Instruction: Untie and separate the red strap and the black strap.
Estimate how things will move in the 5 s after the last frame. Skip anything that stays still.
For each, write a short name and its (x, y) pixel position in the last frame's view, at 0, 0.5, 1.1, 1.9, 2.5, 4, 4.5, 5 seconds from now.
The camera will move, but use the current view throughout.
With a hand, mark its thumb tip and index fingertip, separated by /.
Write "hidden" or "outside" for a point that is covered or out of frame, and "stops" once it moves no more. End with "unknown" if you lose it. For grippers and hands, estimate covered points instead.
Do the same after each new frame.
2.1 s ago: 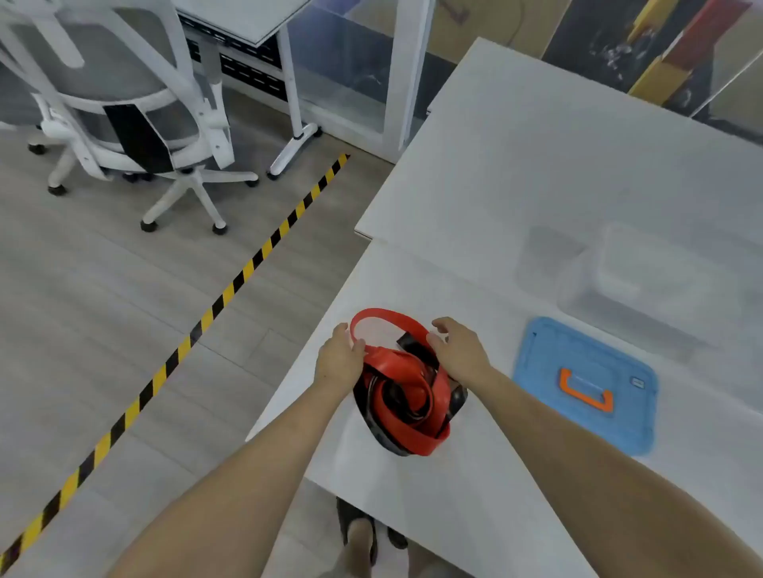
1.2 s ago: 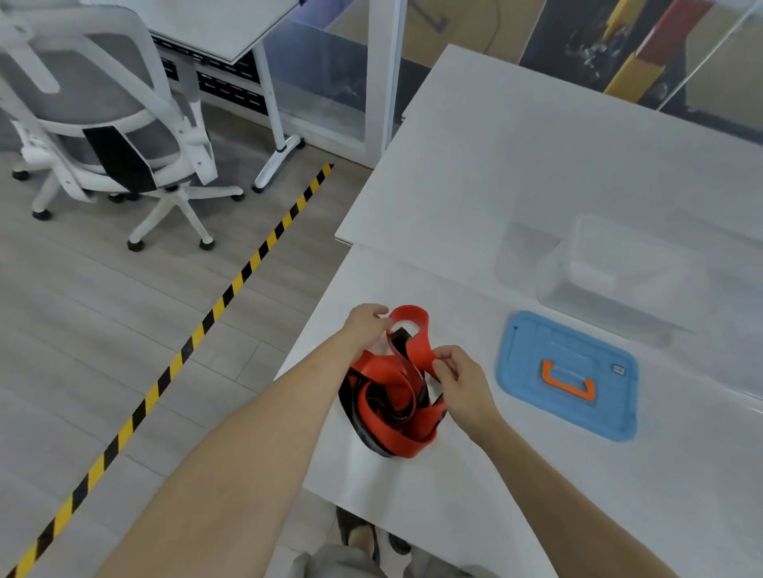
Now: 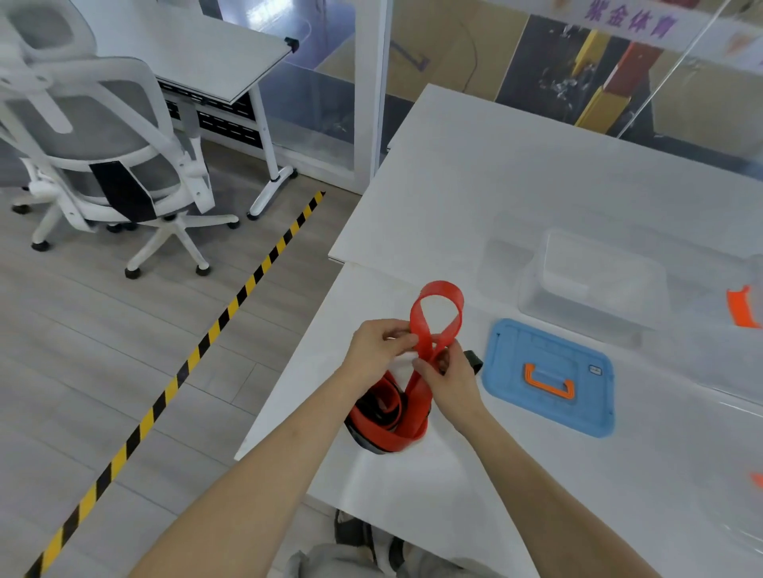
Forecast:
red strap: (417, 381) (414, 403) (388, 408) (389, 403) (399, 392) (398, 395) (392, 412) (390, 423)
black strap: (379, 411) (365, 409) (376, 426) (383, 434) (390, 425) (398, 415) (391, 436) (355, 442)
left hand: (414, 338)/(421, 330) (344, 384)/(351, 379) (308, 408)/(322, 399) (342, 399)/(314, 368) (350, 420)/(337, 358) (358, 401)/(297, 382) (327, 383)/(323, 349) (339, 382)/(328, 353)
right hand: (416, 358)/(429, 343) (432, 358)/(431, 350) (416, 353)/(427, 339) (426, 393)/(424, 366) (413, 446)/(439, 392) (439, 425)/(445, 427) (460, 425)/(457, 403) (425, 482)/(448, 396)

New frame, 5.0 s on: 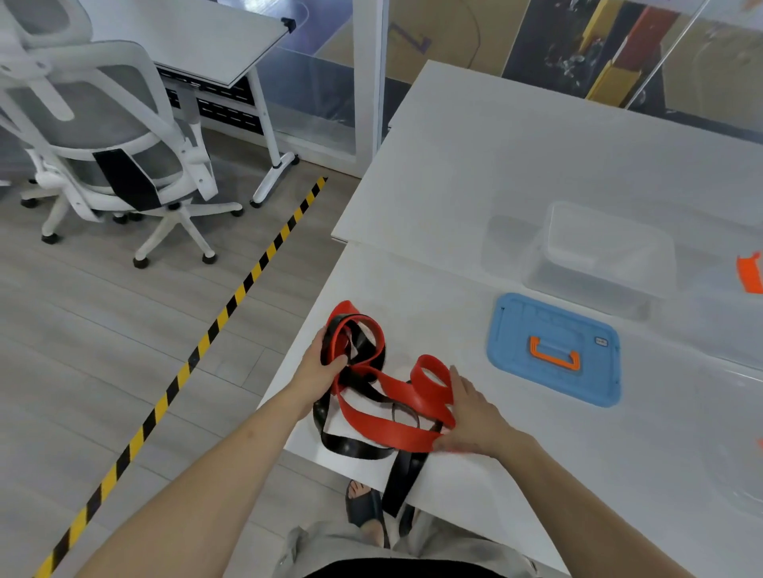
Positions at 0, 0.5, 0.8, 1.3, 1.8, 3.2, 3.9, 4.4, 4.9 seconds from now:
red strap: (396, 393) (399, 416) (400, 421) (399, 422) (428, 392) (419, 410) (423, 408) (421, 406) (433, 418)
black strap: (361, 411) (354, 408) (352, 403) (354, 411) (371, 393) (374, 385) (384, 383) (381, 386) (379, 394)
left hand: (345, 354)/(333, 327) (343, 362)/(342, 335) (353, 374)/(345, 336) (343, 373)/(338, 340) (327, 348)/(331, 329) (337, 355)/(329, 337) (395, 355)/(351, 325) (392, 357)/(347, 326) (378, 373)/(340, 321)
right hand: (431, 449)/(453, 367) (355, 401)/(374, 353) (378, 382)/(380, 387) (374, 364)/(369, 367) (428, 334)/(436, 324) (394, 360)/(393, 363) (410, 346)/(403, 346) (406, 343)/(397, 342) (402, 346)/(394, 347)

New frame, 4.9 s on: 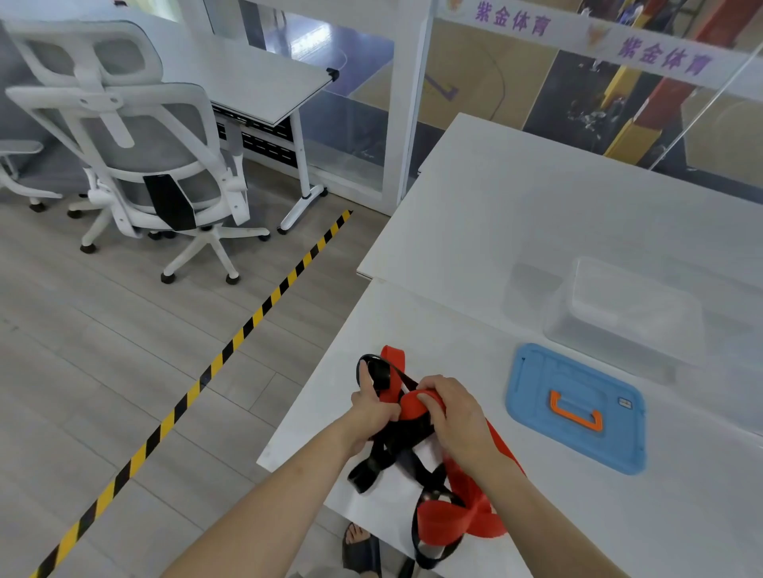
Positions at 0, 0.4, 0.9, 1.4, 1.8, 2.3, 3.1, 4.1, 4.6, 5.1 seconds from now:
red strap: (451, 471) (457, 462) (461, 459) (461, 488) (461, 487) (479, 458) (475, 466) (474, 477) (458, 467) (507, 485)
black strap: (396, 439) (404, 438) (384, 440) (388, 439) (387, 437) (383, 422) (410, 421) (414, 411) (408, 412) (401, 414)
left hand: (398, 417)/(362, 358) (390, 404)/(370, 345) (385, 407)/(375, 356) (388, 425)/(350, 370) (373, 421)/(357, 374) (352, 363)/(371, 349) (422, 401)/(417, 367) (392, 411)/(403, 391) (396, 432)/(403, 409) (449, 473)/(449, 442)
right hand: (424, 392)/(416, 392) (445, 381)/(441, 378) (466, 400)/(448, 397) (423, 439)/(441, 403) (443, 430)/(437, 411) (481, 389)/(456, 361) (467, 409)/(479, 378) (491, 531)/(512, 508) (488, 481)/(512, 447) (579, 524)/(579, 474)

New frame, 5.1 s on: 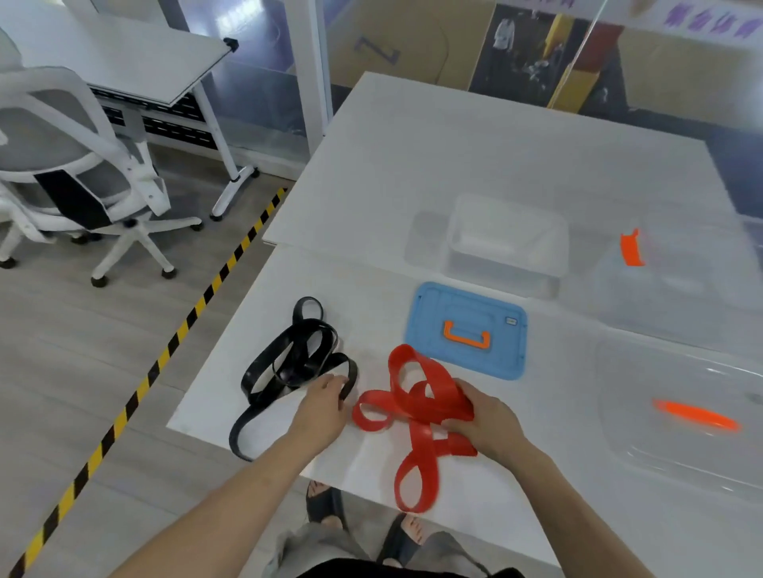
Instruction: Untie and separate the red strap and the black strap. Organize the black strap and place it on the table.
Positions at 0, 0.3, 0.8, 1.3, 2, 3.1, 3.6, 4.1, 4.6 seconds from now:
red strap: (420, 411) (440, 431) (442, 432) (443, 431) (451, 431) stops
black strap: (296, 360) (298, 368) (298, 368) (298, 368) (296, 366) (290, 376) (287, 372) (293, 381) (289, 384)
left hand: (338, 402)/(341, 377) (367, 416)/(371, 389) (379, 418)/(378, 390) (371, 415)/(373, 386) (265, 372)/(252, 346) (265, 421)/(262, 368) (247, 381)/(265, 352) (256, 397)/(271, 369) (249, 414)/(267, 376)
right hand: (441, 421)/(447, 382) (464, 458)/(473, 395) (452, 453)/(467, 398) (444, 424)/(457, 388) (340, 404)/(328, 362) (307, 375)/(297, 354) (315, 353)/(313, 344) (301, 402)/(308, 360) (316, 414)/(308, 359)

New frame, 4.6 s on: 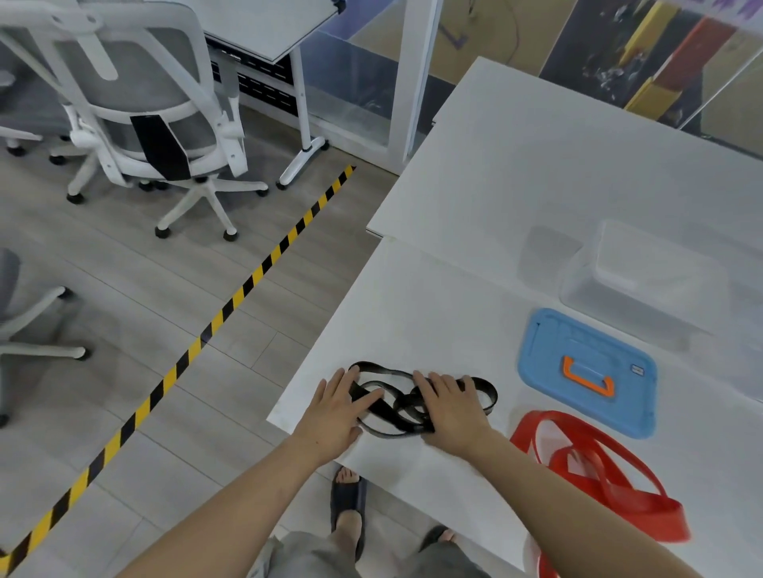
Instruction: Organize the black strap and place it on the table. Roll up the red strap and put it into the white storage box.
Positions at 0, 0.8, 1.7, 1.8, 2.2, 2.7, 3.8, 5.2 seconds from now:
red strap: (593, 477) (593, 477) (593, 477) (593, 477) (593, 477) (593, 477) (586, 495) (625, 489)
black strap: (409, 403) (595, 428) outside outside outside outside outside outside
left hand: (357, 424)/(380, 386) (545, 414)/(538, 355) outside outside outside outside (627, 539)/(614, 496) (608, 444)/(621, 416)
right hand: (425, 438)/(420, 374) (562, 442)/(571, 412) outside outside outside outside (719, 568)/(704, 540) (729, 541)/(730, 551)

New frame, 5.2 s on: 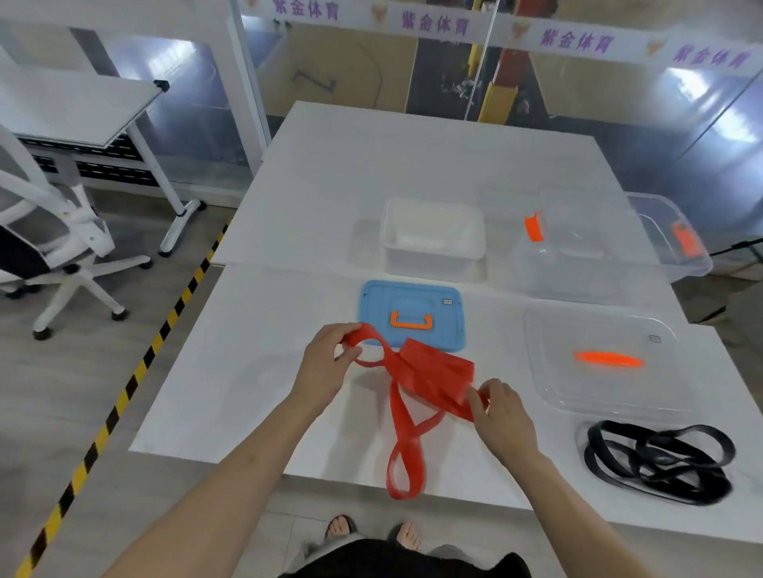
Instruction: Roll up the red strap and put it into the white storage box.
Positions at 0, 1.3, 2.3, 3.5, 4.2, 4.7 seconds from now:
red strap: (420, 387) (440, 372) (457, 361) (429, 369) (430, 357) (456, 343)
left hand: (356, 351)/(361, 328) (458, 225)/(476, 204) (401, 261)/(425, 252) (445, 300)/(445, 277) (431, 257)/(442, 236) (424, 223)/(433, 201)
right hand: (473, 391)/(481, 399) (459, 303)/(477, 292) (463, 284)/(468, 270) (445, 290)/(456, 281) (440, 301)/(454, 275) (452, 293)/(471, 267)

